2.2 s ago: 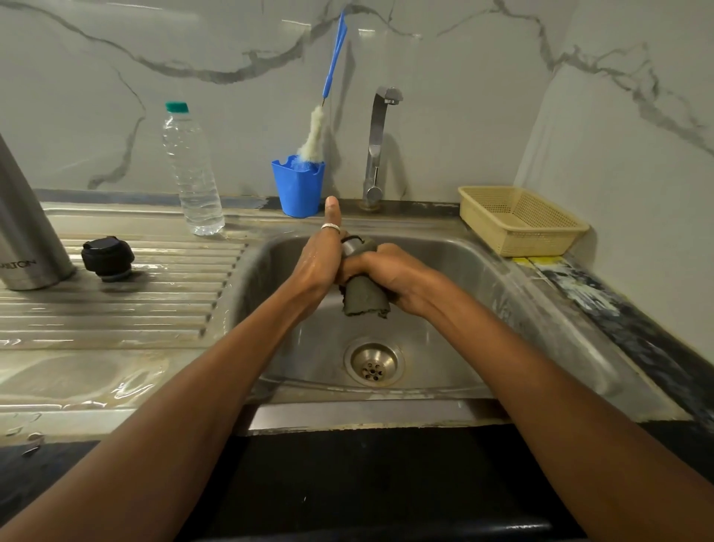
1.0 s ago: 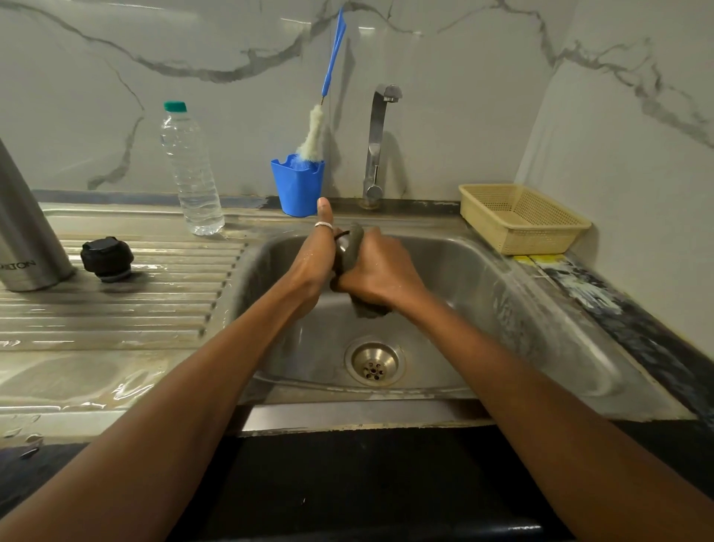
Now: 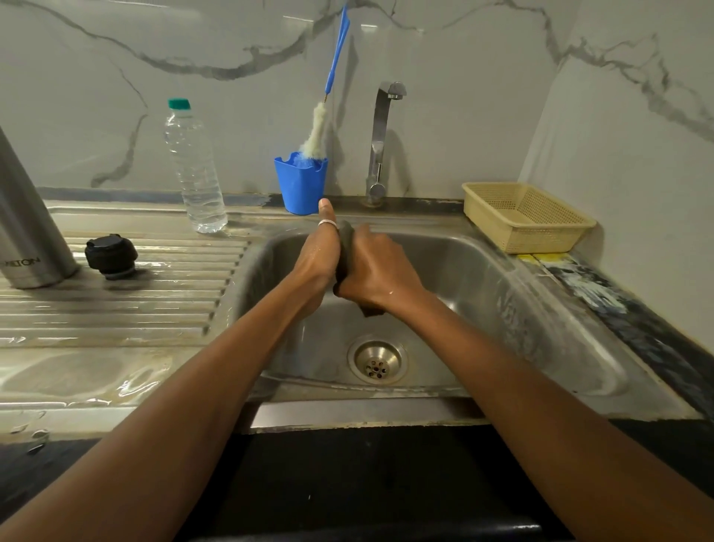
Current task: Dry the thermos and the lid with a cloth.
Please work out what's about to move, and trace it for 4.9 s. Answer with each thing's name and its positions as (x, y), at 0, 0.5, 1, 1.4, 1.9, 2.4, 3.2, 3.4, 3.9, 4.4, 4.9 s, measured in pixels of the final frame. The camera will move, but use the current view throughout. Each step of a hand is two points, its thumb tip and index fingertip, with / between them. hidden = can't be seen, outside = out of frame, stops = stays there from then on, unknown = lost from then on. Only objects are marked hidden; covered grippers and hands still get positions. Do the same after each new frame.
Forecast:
small steel thermos cup lid: (348, 243) (350, 241) (348, 225) (336, 243) (339, 242) (329, 250) (316, 255) (318, 249) (335, 243) (332, 246) (331, 249)
dark olive cloth: (347, 263) (368, 274) (361, 275) (358, 265) (367, 261) (370, 259) (329, 260) (335, 261) (351, 262) (351, 266) (350, 267)
left hand: (324, 200)/(357, 232) (350, 214)/(359, 227) (327, 205)/(346, 213) (332, 222)/(353, 230) (312, 213)/(336, 244) (318, 219)/(333, 236) (324, 233)/(332, 248) (321, 223)/(328, 237) (327, 198)/(338, 234) (333, 203)/(331, 240) (334, 202)/(331, 248)
right hand: (340, 283)/(352, 253) (342, 270)/(352, 254) (342, 278)/(331, 255) (335, 285)/(346, 234) (335, 268)/(341, 238) (339, 241)/(366, 235) (334, 265)/(319, 257) (325, 287)/(317, 258) (344, 270)/(332, 245) (347, 272)/(335, 258) (349, 272)/(334, 265)

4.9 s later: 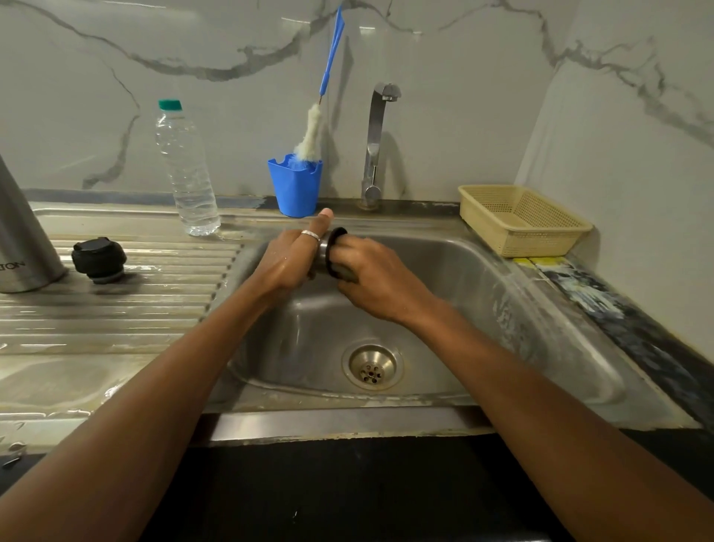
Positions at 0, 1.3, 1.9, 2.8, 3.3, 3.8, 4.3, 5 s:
small steel thermos cup lid: (325, 253) (318, 260) (324, 257) (328, 250) (332, 249) (319, 243) (278, 219) (160, 245)
dark olive cloth: (344, 272) (336, 280) (340, 271) (351, 268) (358, 277) (377, 260) (367, 263) (283, 261)
left hand: (327, 205)/(324, 252) (323, 213)/(319, 254) (326, 215)/(327, 251) (335, 211)/(345, 242) (331, 217)/(331, 250) (325, 223)/(317, 229) (294, 222)/(263, 201) (170, 247)/(150, 243)
right hand: (342, 276)/(327, 269) (337, 287)/(320, 266) (332, 286)/(319, 264) (331, 267)/(330, 260) (331, 268)/(323, 257) (375, 249)/(365, 242) (365, 253)/(353, 242) (277, 252)/(266, 239)

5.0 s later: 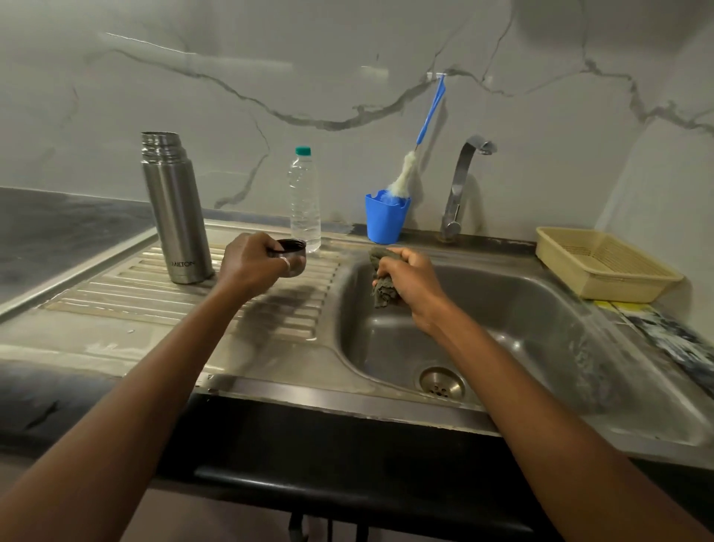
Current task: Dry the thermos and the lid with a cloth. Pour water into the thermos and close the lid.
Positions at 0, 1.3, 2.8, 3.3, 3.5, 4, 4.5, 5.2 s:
dark olive cloth: (385, 280) (401, 269) (435, 291) (525, 271) (586, 234) (617, 208) (601, 266) (601, 266)
left hand: (299, 261)/(284, 256) (367, 243)/(360, 258) (443, 245)/(436, 252) (513, 248)/(515, 244) (565, 212)/(560, 210) (598, 189)/(601, 189) (585, 229)/(586, 224) (466, 235)/(467, 238)
right hand: (382, 272)/(373, 261) (404, 262)/(390, 246) (464, 253)/(455, 274) (570, 241)/(571, 234) (645, 199)/(638, 191) (681, 192)/(668, 201) (633, 240)/(622, 243) (485, 232)/(476, 242)

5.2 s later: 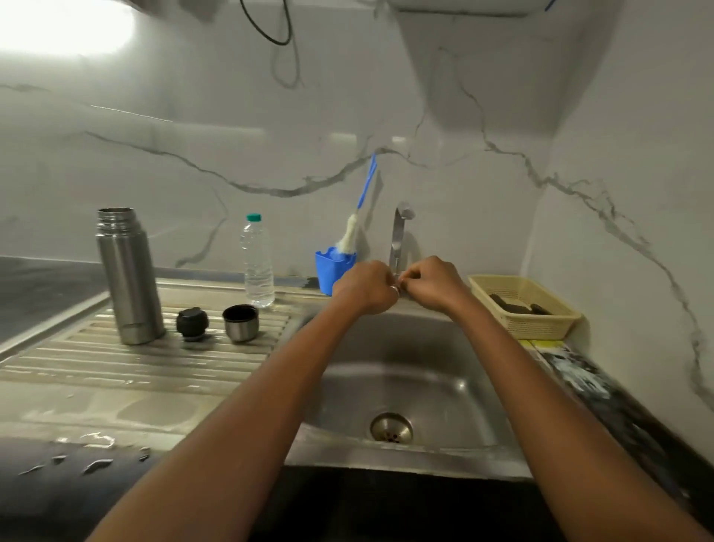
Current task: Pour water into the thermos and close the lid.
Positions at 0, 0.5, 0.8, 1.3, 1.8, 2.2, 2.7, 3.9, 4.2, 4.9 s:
clear plastic water bottle: (258, 264) (258, 264) (258, 264) (255, 267) (255, 265) (268, 249) (316, 298) (329, 316) stops
teal bottle cap: (253, 218) (253, 218) (253, 218) (254, 216) (250, 216) (264, 198) (311, 238) hidden hidden (260, 308)
left hand: (390, 288)/(393, 290) (281, 275)/(288, 276) (241, 224)/(240, 215) (257, 214)/(253, 213) (259, 211)/(245, 215) (266, 189)/(271, 192) (327, 225)/(310, 244) (276, 281)/(276, 278) (269, 296)/(267, 295) (253, 281)/(259, 284)
right hand: (405, 285)/(400, 294) (305, 289)/(306, 299) (250, 256)/(266, 260) (234, 258)/(266, 244) (236, 258)/(264, 247) (245, 238)/(276, 222) (293, 282)/(316, 257) (312, 303)/(328, 286) (310, 306)/(329, 288) (306, 307)/(325, 286)

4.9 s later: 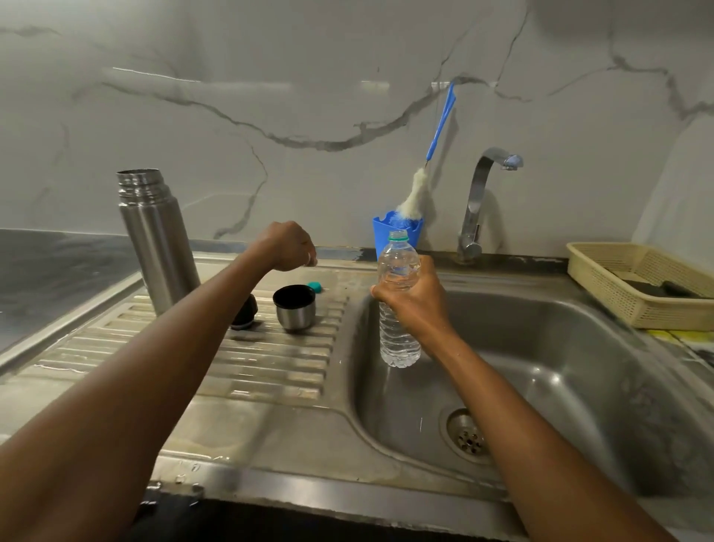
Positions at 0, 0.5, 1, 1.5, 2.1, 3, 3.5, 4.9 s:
clear plastic water bottle: (399, 302) (398, 312) (391, 314) (394, 311) (490, 314) (581, 276) (575, 254) (538, 233)
steel thermos flask: (158, 248) (158, 248) (158, 248) (157, 243) (395, 228) (416, 320) (422, 328) (429, 340)
left hand: (306, 256)/(313, 259) (250, 229)/(228, 216) (204, 251)/(108, 229) (192, 238)/(132, 231) (423, 239)/(373, 208) (440, 338)/(415, 301) (444, 352)/(422, 308) (459, 363)/(435, 320)
right hand: (376, 289)/(398, 263) (373, 298)/(397, 272) (365, 302)/(391, 273) (368, 299)/(395, 271) (459, 297)/(492, 262) (553, 277)/(515, 238) (527, 261)/(491, 240) (524, 268)/(481, 248)

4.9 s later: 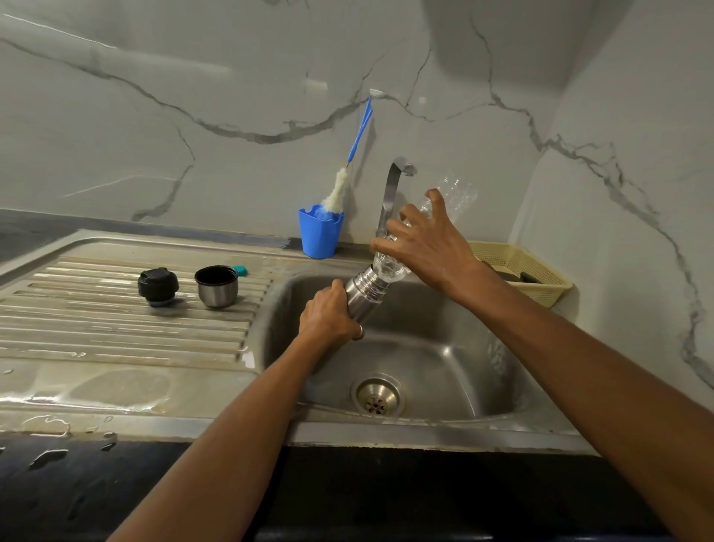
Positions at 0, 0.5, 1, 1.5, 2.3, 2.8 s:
clear plastic water bottle: (424, 228) (424, 229) (427, 228) (432, 226) (436, 222) (435, 218)
right hand: (414, 255)/(382, 237) (422, 254)/(388, 231) (421, 255)/(396, 229) (434, 243)/(413, 226) (439, 237)/(416, 220) (438, 232)/(414, 213)

